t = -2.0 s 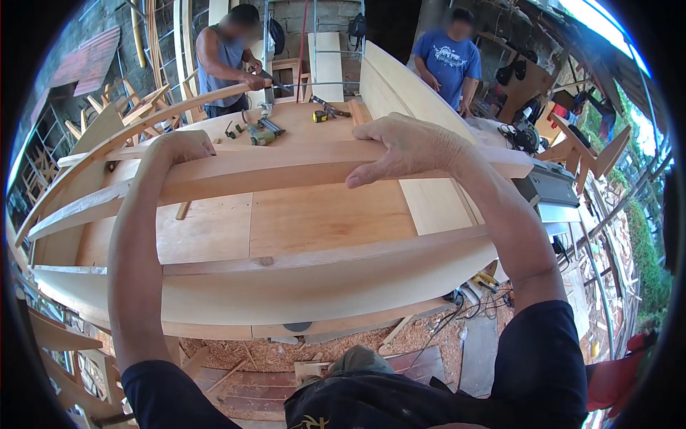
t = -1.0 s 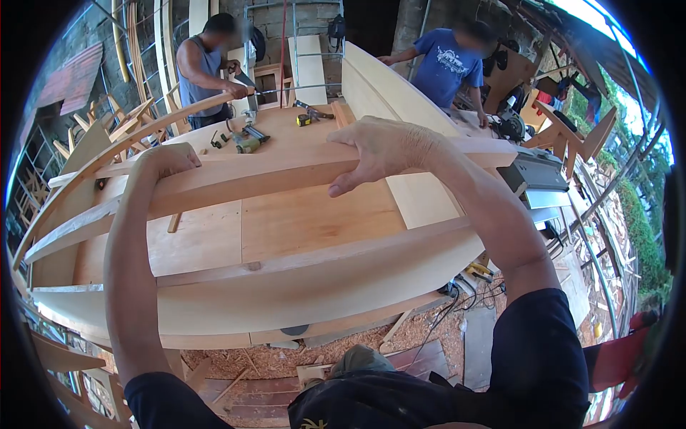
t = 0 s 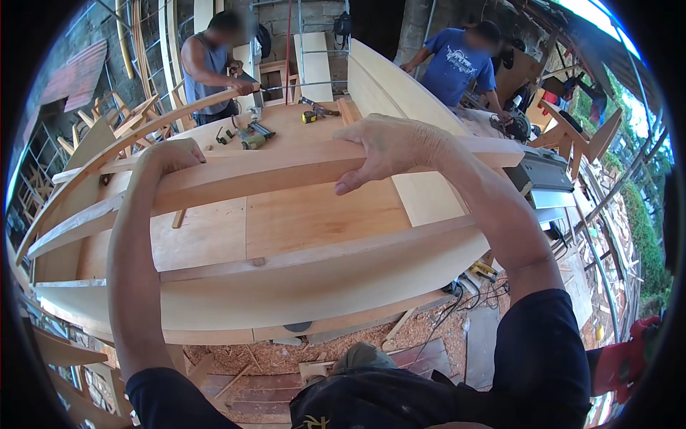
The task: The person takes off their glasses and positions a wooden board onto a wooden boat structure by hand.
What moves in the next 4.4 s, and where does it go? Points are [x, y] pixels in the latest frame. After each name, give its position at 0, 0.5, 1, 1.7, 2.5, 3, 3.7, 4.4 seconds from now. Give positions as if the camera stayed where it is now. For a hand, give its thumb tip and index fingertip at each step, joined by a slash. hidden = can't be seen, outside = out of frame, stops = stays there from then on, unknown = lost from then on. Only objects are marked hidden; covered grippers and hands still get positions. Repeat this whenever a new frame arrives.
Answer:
long curved wooden board: [283, 169] [267, 170] [277, 170] [280, 169] [274, 168] [280, 169] [277, 169] [273, 169]

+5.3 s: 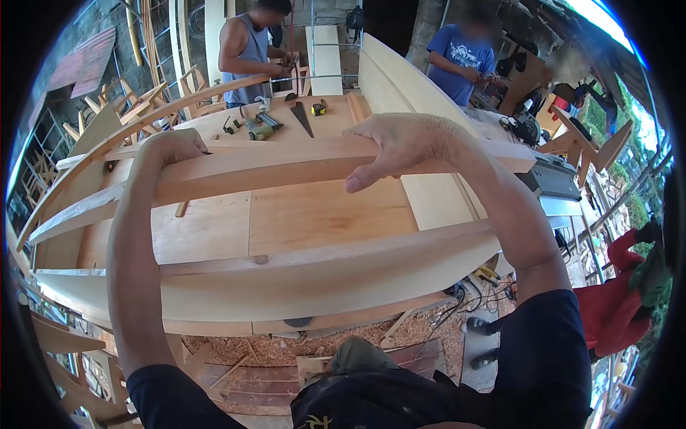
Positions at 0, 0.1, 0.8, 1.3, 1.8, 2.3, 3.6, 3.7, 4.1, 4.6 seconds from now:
long curved wooden board: [285, 164] [286, 165] [257, 163] [264, 165] [281, 165] stops
right hand: [351, 195]/[353, 163] [351, 197]/[350, 164] [348, 192]/[349, 160] [344, 193]/[346, 161] [337, 182]/[354, 161] [349, 190]/[350, 151] stops

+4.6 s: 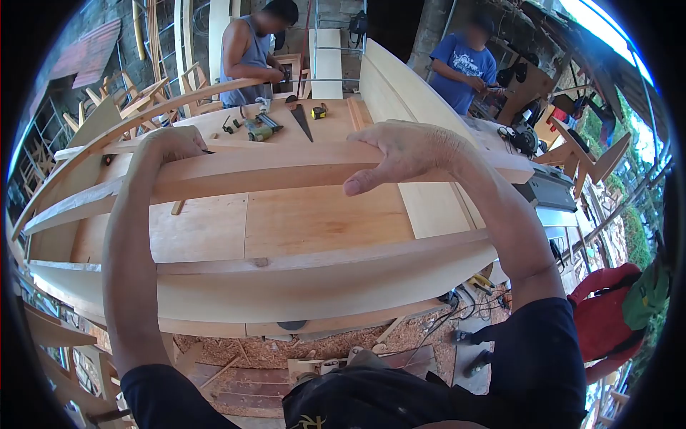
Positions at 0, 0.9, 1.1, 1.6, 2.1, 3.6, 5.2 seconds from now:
long curved wooden board: [286, 168] [274, 166] [267, 166] [265, 165] [249, 164] [263, 164] [277, 167]
left hand: [204, 163]/[194, 164] [205, 158]/[195, 149] [207, 159]/[198, 150] [208, 162]/[199, 153] [211, 163]/[203, 154] [209, 160]/[201, 155] [207, 160]/[196, 160]
right hand: [348, 197]/[351, 158] [335, 176]/[351, 162] [339, 174]/[355, 161] [340, 176]/[358, 148] [329, 175]/[350, 163] [337, 177]/[354, 156] [336, 176]/[356, 163]

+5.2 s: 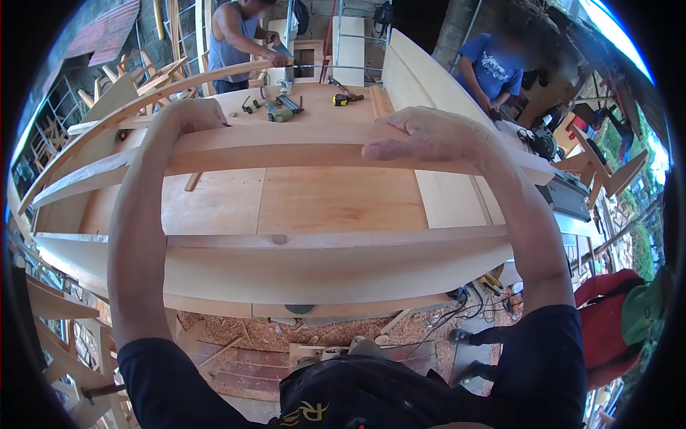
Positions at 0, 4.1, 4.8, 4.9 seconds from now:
long curved wooden board: [300, 146] [285, 145] stops

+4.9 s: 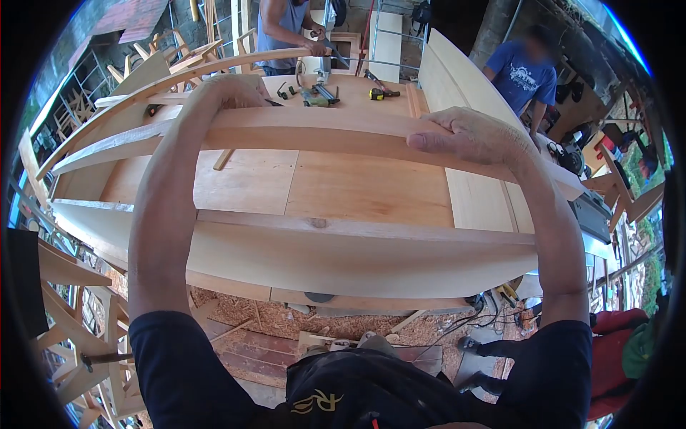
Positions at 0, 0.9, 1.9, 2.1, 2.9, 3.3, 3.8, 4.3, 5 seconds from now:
black-framed glasses: hidden [278, 103] [279, 102] [279, 102] [280, 100] [324, 68] [330, 98] stops
long curved wooden board: [330, 130] [330, 129] [331, 129] [330, 129] [342, 132] [362, 133] [361, 133] [378, 134] [360, 134]
right hand: [407, 145]/[420, 142] [406, 145]/[425, 146] [406, 146]/[422, 145] [407, 145]/[421, 143] [409, 155]/[433, 153] [419, 174]/[420, 139] [416, 176]/[428, 131] [428, 183]/[443, 143] [426, 181]/[439, 140]

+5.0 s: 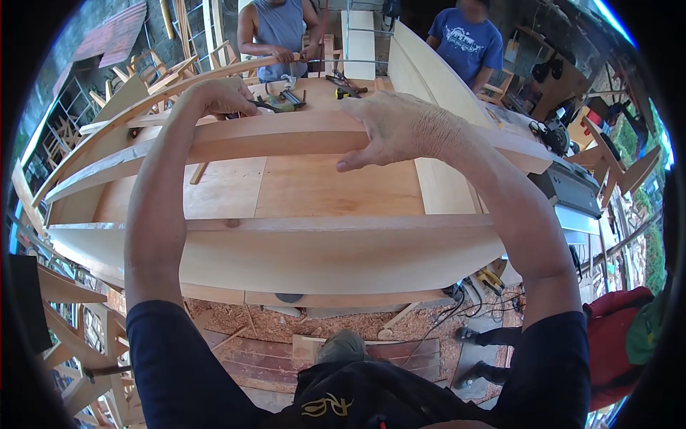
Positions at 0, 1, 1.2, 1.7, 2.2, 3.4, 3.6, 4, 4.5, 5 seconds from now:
long curved wooden board: [273, 135] [278, 134] [277, 134] [280, 134] [283, 135] [282, 135] [274, 135] [255, 137] stops
left hand: [256, 114]/[244, 120] [258, 116]/[246, 120] [257, 114]/[248, 119] [257, 115]/[248, 119] [257, 115]/[246, 120] [256, 113]/[247, 116] [257, 107]/[250, 113] [258, 105]/[253, 111] [265, 101]/[254, 110] [263, 108]/[251, 114]
right hand: [344, 170]/[362, 127] [322, 158]/[364, 131] [321, 157]/[367, 130] [324, 158]/[368, 132] [328, 163]/[367, 134] [329, 166]/[372, 138] [328, 167]/[369, 135] stops

